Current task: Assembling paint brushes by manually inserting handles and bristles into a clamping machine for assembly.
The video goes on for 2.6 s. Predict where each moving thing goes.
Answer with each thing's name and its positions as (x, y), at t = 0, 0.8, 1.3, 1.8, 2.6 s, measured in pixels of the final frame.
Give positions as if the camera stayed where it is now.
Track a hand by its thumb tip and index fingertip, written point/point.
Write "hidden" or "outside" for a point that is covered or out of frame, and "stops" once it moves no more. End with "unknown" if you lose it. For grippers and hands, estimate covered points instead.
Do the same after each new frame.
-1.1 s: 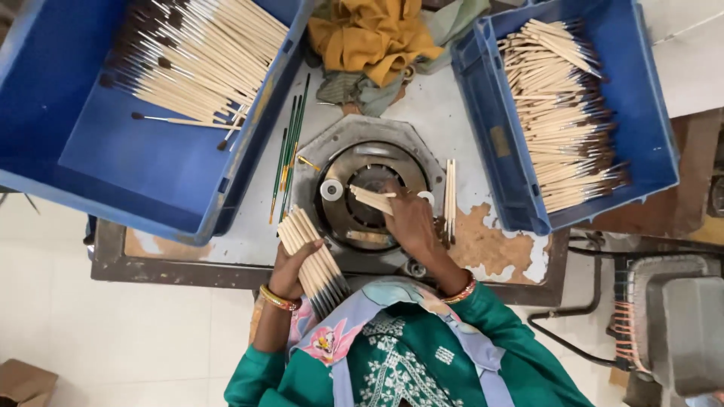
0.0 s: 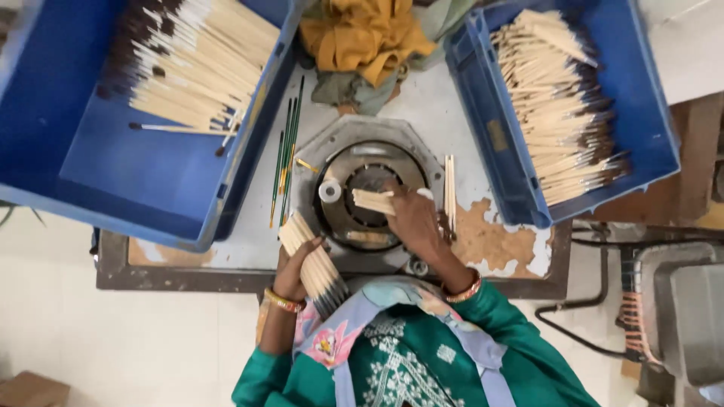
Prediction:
large bundle of wooden paint brushes: (313, 265) (306, 243) (308, 256) (313, 249) (306, 254)
small bunch of wooden paint brushes: (377, 201) (412, 197) (376, 199) (456, 180) (404, 201)
right hand: (389, 208)/(388, 184) (389, 218)/(388, 209) (385, 209)/(385, 181) (471, 187)/(472, 156) (420, 200)/(412, 195)

